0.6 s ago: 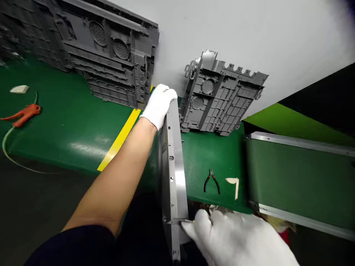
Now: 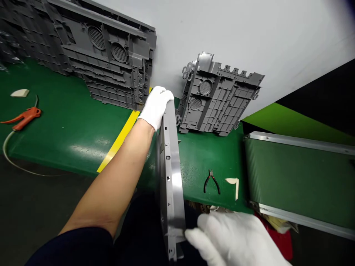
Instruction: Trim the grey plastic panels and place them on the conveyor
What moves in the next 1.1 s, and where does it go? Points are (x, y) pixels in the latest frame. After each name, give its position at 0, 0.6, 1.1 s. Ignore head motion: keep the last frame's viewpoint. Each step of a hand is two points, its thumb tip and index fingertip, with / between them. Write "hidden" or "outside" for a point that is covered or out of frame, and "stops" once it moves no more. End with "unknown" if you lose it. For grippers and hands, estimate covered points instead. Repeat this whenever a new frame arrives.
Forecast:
grey plastic panel: (171, 177) (168, 170) (165, 164)
slim trimming knife: (182, 233) (190, 141) (166, 101)
right hand: (188, 230)/(207, 244) (202, 142)/(212, 162) (168, 97)/(182, 113)

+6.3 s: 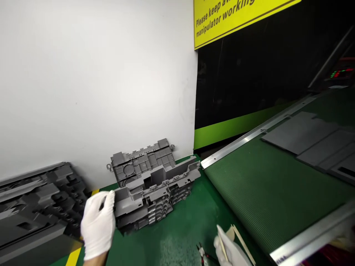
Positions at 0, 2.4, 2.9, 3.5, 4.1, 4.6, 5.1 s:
grey plastic panel: (158, 201) hidden hidden (142, 247) outside outside outside
grey plastic panel: (155, 185) (151, 191) (157, 182) (163, 172) stops
slim trimming knife: (223, 245) (214, 216) stops
black-handled cutting pliers: (204, 255) hidden hidden (212, 260) outside outside outside
right hand: (215, 229)/(218, 244) (177, 159)/(174, 163) unknown

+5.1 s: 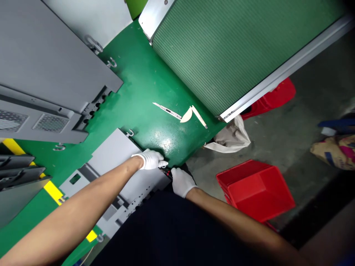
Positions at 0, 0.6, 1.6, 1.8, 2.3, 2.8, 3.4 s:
grey plastic panel: (114, 183) (115, 184) (104, 183) (104, 183) (104, 183) (94, 184) (90, 180)
black-handled cutting pliers: (168, 172) (168, 172) (175, 169) (175, 167) (172, 158) (135, 145) (132, 143)
left hand: (168, 163)/(160, 167) (169, 164)/(161, 166) (174, 145)/(170, 150) (196, 140)/(189, 147) (136, 117)/(133, 124) (129, 130)/(129, 136) (133, 133)/(131, 138)
right hand: (176, 180)/(173, 177) (177, 176)/(174, 176) (177, 177)/(178, 175) (178, 175)/(179, 172) (169, 163)/(173, 166) (131, 150)/(141, 153) (128, 146)/(140, 147)

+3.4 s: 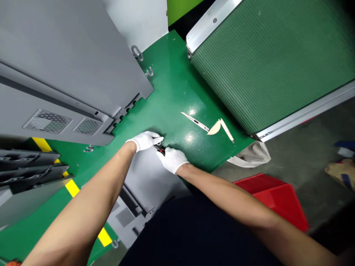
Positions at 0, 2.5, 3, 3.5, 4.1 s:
grey plastic panel: (139, 191) hidden (147, 190) (157, 188) (157, 187)
black-handled cutting pliers: (160, 149) (210, 162) (209, 180) (207, 178) (203, 176)
right hand: (157, 153)/(167, 154) (212, 165)/(212, 175) (209, 183)/(213, 186) (207, 182)/(211, 184) (203, 179)/(208, 180)

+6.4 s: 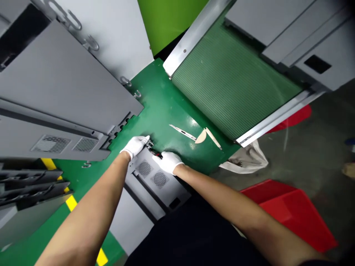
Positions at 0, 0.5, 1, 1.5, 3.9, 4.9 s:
grey plastic panel: (141, 203) (137, 194) (137, 195) hidden outside hidden
slim trimming knife: (184, 133) (184, 133) (184, 133) (184, 133) (130, 167) outside
black-handled cutting pliers: (156, 153) (156, 152) (154, 151) (154, 151) (174, 176) (174, 176)
right hand: (154, 156)/(162, 160) (153, 156)/(162, 161) (151, 154)/(160, 158) (152, 153)/(160, 158) (120, 184)/(132, 186) outside

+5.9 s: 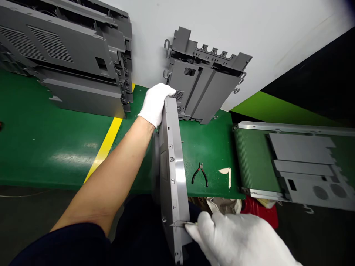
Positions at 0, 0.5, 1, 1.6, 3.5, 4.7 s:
grey plastic panel: (173, 177) (173, 176) (170, 175) (167, 164) (168, 161) hidden
slim trimming knife: (184, 223) (183, 217) (174, 152) (166, 97) (175, 103) (225, 169)
left hand: (171, 91)/(171, 95) (170, 92)/(172, 94) (171, 90)/(166, 95) (165, 78)/(162, 92) (171, 86)/(155, 98) unknown

